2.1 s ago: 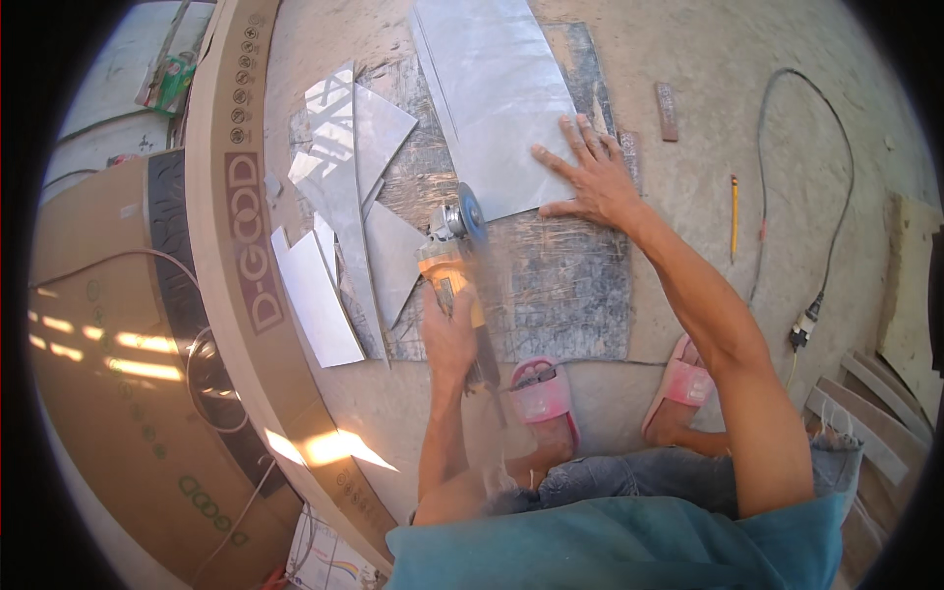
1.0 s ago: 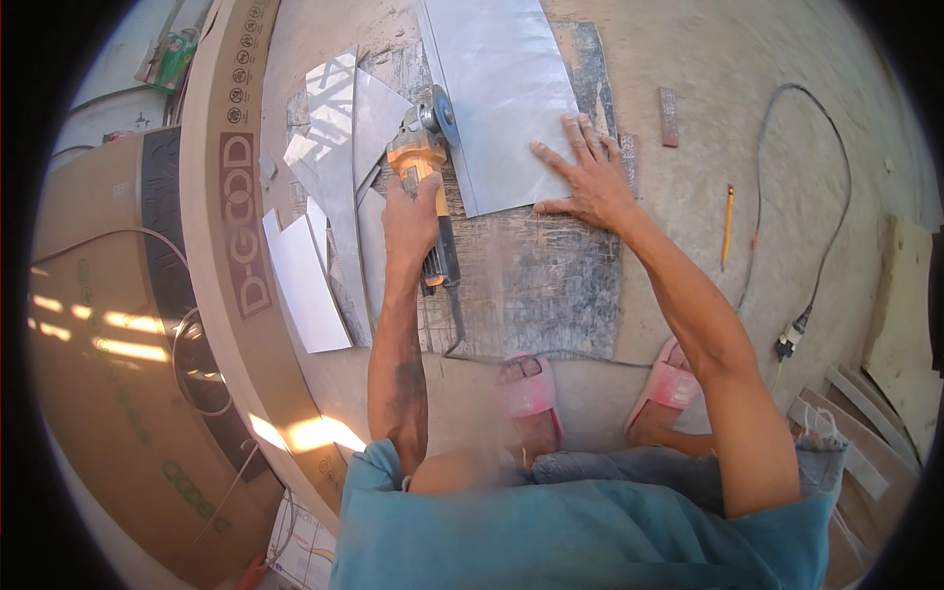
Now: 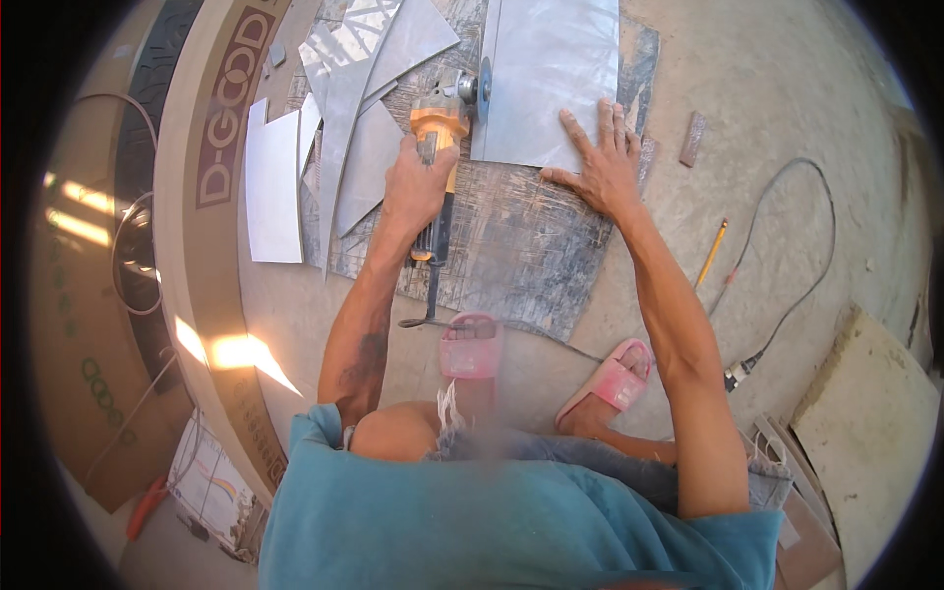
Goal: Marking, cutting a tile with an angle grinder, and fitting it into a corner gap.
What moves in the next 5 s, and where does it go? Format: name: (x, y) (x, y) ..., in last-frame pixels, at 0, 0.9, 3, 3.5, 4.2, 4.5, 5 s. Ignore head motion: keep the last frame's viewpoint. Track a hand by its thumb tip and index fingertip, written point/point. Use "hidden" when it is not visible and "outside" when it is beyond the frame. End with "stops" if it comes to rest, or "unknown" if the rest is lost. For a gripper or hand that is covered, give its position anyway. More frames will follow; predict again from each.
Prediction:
orange angle grinder with blue disc: (438, 136) (434, 160) (429, 222) (360, 228) (320, 322) (319, 338) (330, 340)
large grey rectangular tile: (550, 62) (550, 62) (550, 62) (550, 62) (563, 48) (547, 32) (581, 51)
left hand: (455, 147)/(417, 141) (453, 170)/(420, 166) (435, 229)/(420, 216) (372, 252)/(370, 223) (361, 262)/(352, 254) (341, 332)/(340, 330) (347, 314)/(340, 307)

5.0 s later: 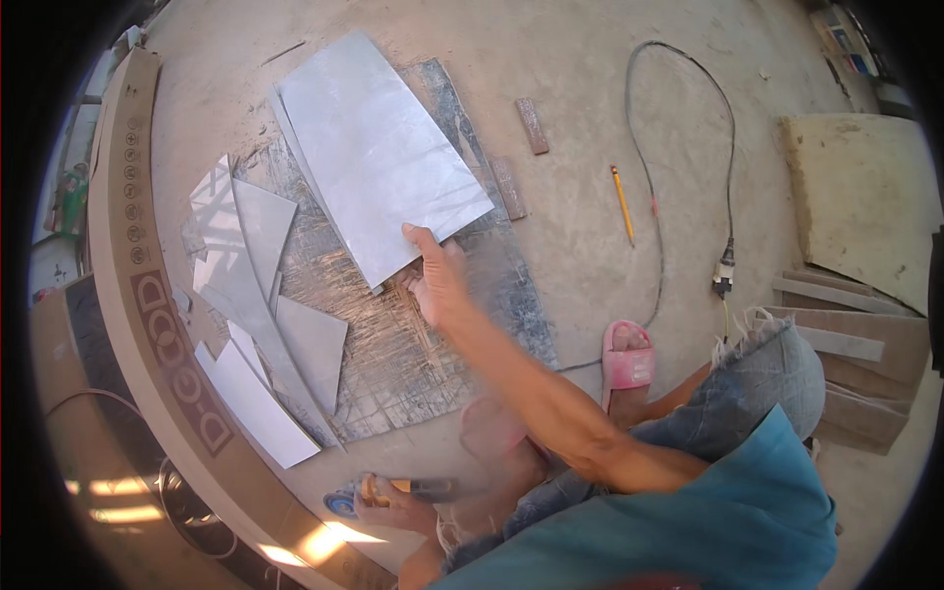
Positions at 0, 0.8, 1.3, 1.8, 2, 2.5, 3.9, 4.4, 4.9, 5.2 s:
large grey rectangular tile: (379, 150) (817, 71) hidden hidden hidden hidden (878, 123) (880, 127) stops
yellow pencil: (622, 205) hidden hidden hidden hidden hidden (870, 113) (868, 126) stops
left hand: (381, 468)/(373, 465) (610, 230)/(605, 230) (442, 437)/(407, 440) outside unknown
right hand: (421, 223)/(424, 229) (857, 105)/(806, 78) unknown

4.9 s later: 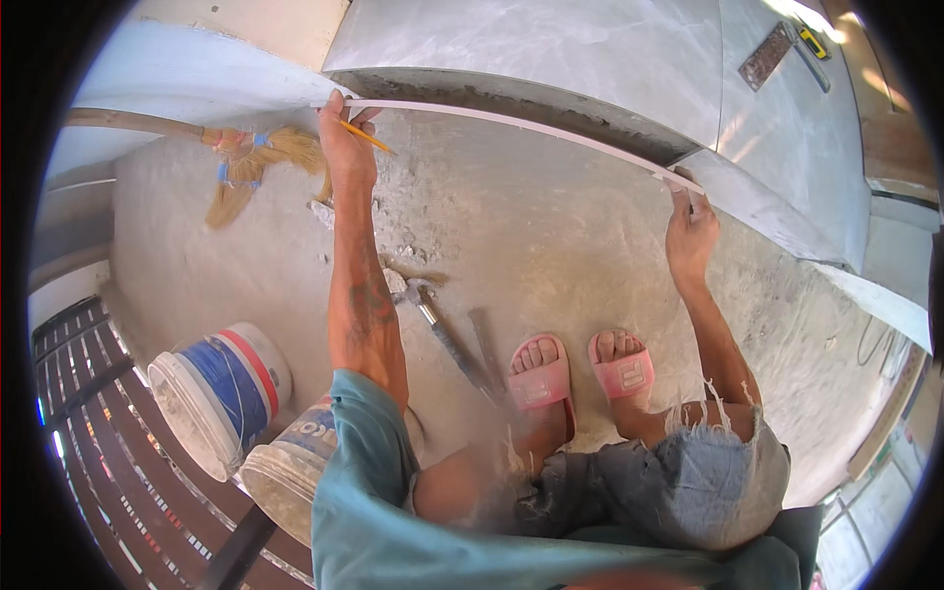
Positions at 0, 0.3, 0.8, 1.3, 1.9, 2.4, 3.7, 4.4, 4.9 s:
large grey rectangular tile: (519, 125) (523, 118) (528, 110) (533, 108) (528, 97) (516, 99) (559, 117) (531, 107) (507, 97)
yellow pencil: (361, 134) (367, 131) (376, 127) (369, 121) (370, 114) (362, 118) (357, 134) hidden hidden
left hand: (330, 92)/(346, 87) (338, 83)/(350, 81) (341, 73)/(353, 77) (346, 66)/(360, 80) (346, 66)/(361, 76) (348, 70)/(360, 84) (350, 68)/(350, 85) (361, 64)/(364, 87) (362, 65)/(361, 105)
right hand: (679, 182)/(682, 165) (675, 177)/(681, 167) (688, 164)/(690, 175) (687, 157)/(688, 167) (707, 140)/(700, 147) (702, 145)/(698, 151) (702, 140)/(698, 143) (718, 147)/(716, 154) (724, 148)/(721, 161)

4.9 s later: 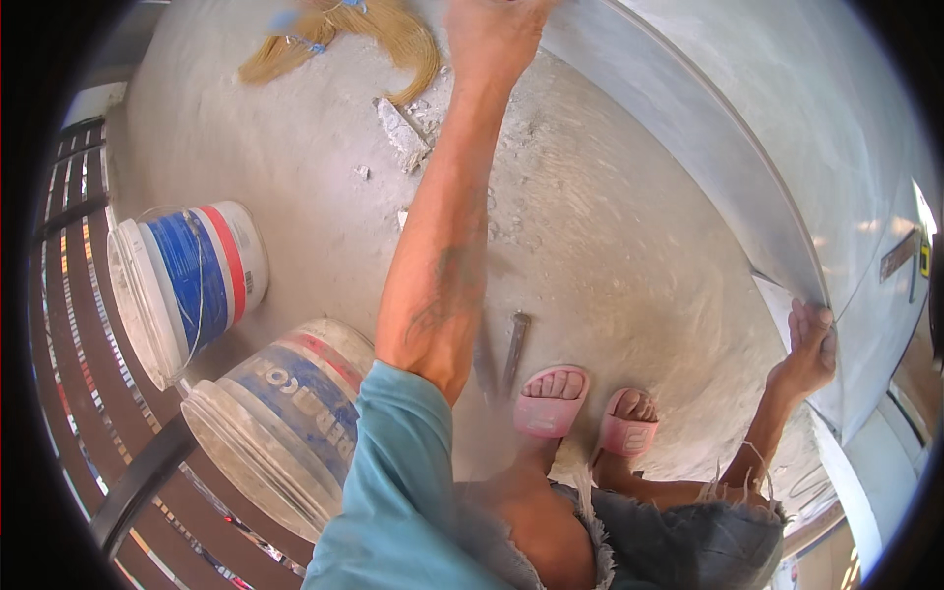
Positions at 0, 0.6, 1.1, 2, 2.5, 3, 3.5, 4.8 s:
large grey rectangular tile: (701, 133) (703, 133) (708, 130) (668, 151) (656, 160) (693, 167) (772, 218) (823, 92)
yellow pencil: hidden hidden (526, 7) (597, 71) (636, 96) (506, 158) (665, 228) (775, 205)
rusty metal try square: (901, 252) (901, 252) (901, 252) (901, 252) (901, 252) (901, 252) (901, 252) (904, 372)
left hand: outside/(529, 24) outside/(530, 29) outside/(552, 11) (609, 48)/(539, 44) (658, 102)/(573, 67) (606, 121)/(502, 79) (738, 215)/(707, 188) (807, 223)/(793, 192)
right hand: (827, 306)/(811, 305) (829, 311)/(810, 307) (831, 310)/(812, 303) (610, 3)/outside (683, 212)/(689, 123) (804, 281)/(813, 259) (833, 193)/(819, 195) (904, 368)/(910, 357)

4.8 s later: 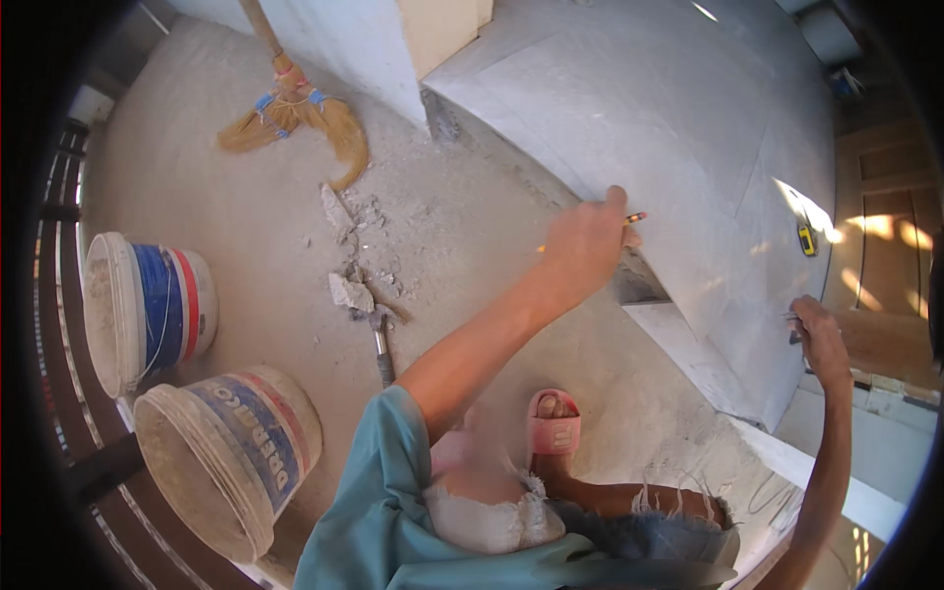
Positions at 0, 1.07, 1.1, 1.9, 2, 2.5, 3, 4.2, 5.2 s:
yellow pencil: (597, 232) (632, 102) stops
rusty metal try square: (798, 327) (450, 252) (450, 249) (493, 194) (470, 158) (404, 277) (370, 262) (465, 199) (475, 193)
left hand: (632, 237)/(612, 218) (437, 259)/(451, 230) (434, 248)/(461, 226) (476, 202)/(492, 217) (462, 178)/(478, 193) (412, 276)/(427, 288) (373, 269)/(389, 278) (460, 196)/(474, 215) (469, 196)/(482, 220)
right hand: (799, 326)/(800, 313) (433, 181)/(442, 176) (431, 174)/(438, 171) (543, 239)/(553, 273) (533, 197)/(545, 231) (474, 110)/(474, 102) (488, 101)/(469, 104) (520, 247)/(519, 246) (521, 240)/(520, 252)

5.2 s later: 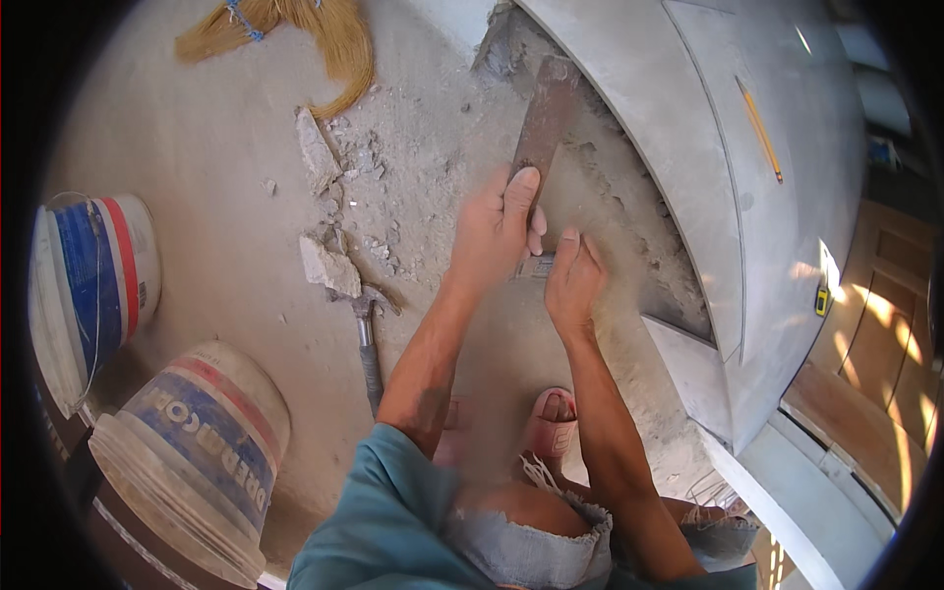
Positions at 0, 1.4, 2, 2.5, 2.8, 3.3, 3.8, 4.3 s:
rusty metal try square: (534, 159) (518, 141) (532, 163) (518, 165) (509, 177) (374, 225) (448, 227) (530, 140)
left hand: (533, 167)/(535, 198) (523, 148)/(532, 178) (526, 158)/(537, 186) (517, 159)/(531, 192) (504, 171)/(520, 202) (376, 219)/(392, 231) (445, 207)/(452, 197) (535, 112)/(543, 143)
right hand: (570, 229)/(560, 238) (561, 204)/(551, 218) (570, 223)/(561, 235) (563, 225)/(555, 234) (561, 226)/(556, 234) (541, 70)/(536, 54) (604, 56)/(556, 26) (556, 250)/(581, 231)

